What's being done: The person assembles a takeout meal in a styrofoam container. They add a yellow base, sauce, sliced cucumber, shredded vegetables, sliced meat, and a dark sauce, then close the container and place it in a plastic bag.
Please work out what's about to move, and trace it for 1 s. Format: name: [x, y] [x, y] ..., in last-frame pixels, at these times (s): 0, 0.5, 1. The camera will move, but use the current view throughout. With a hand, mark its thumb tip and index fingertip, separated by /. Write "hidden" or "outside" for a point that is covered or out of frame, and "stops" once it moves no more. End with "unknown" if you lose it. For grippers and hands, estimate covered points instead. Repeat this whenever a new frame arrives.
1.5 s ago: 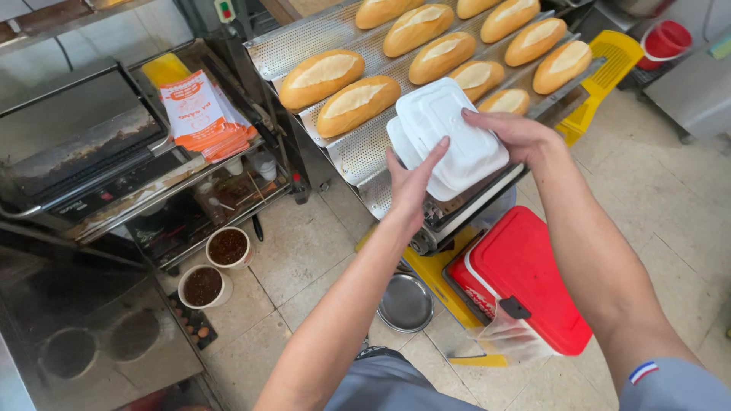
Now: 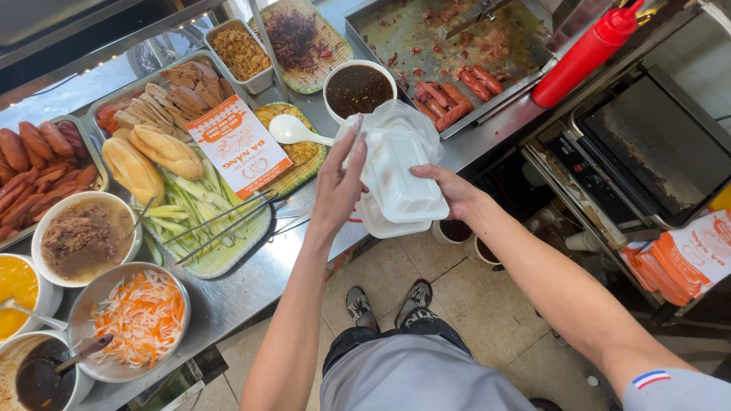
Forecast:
stack of white styrofoam containers: [400, 180] [401, 121] [427, 96]
left hand: [359, 153]/[356, 131] [367, 144]/[351, 121] [407, 88]/[370, 65]
right hand: [416, 167]/[394, 169] [392, 128]/[413, 129] [432, 119]/[430, 122]

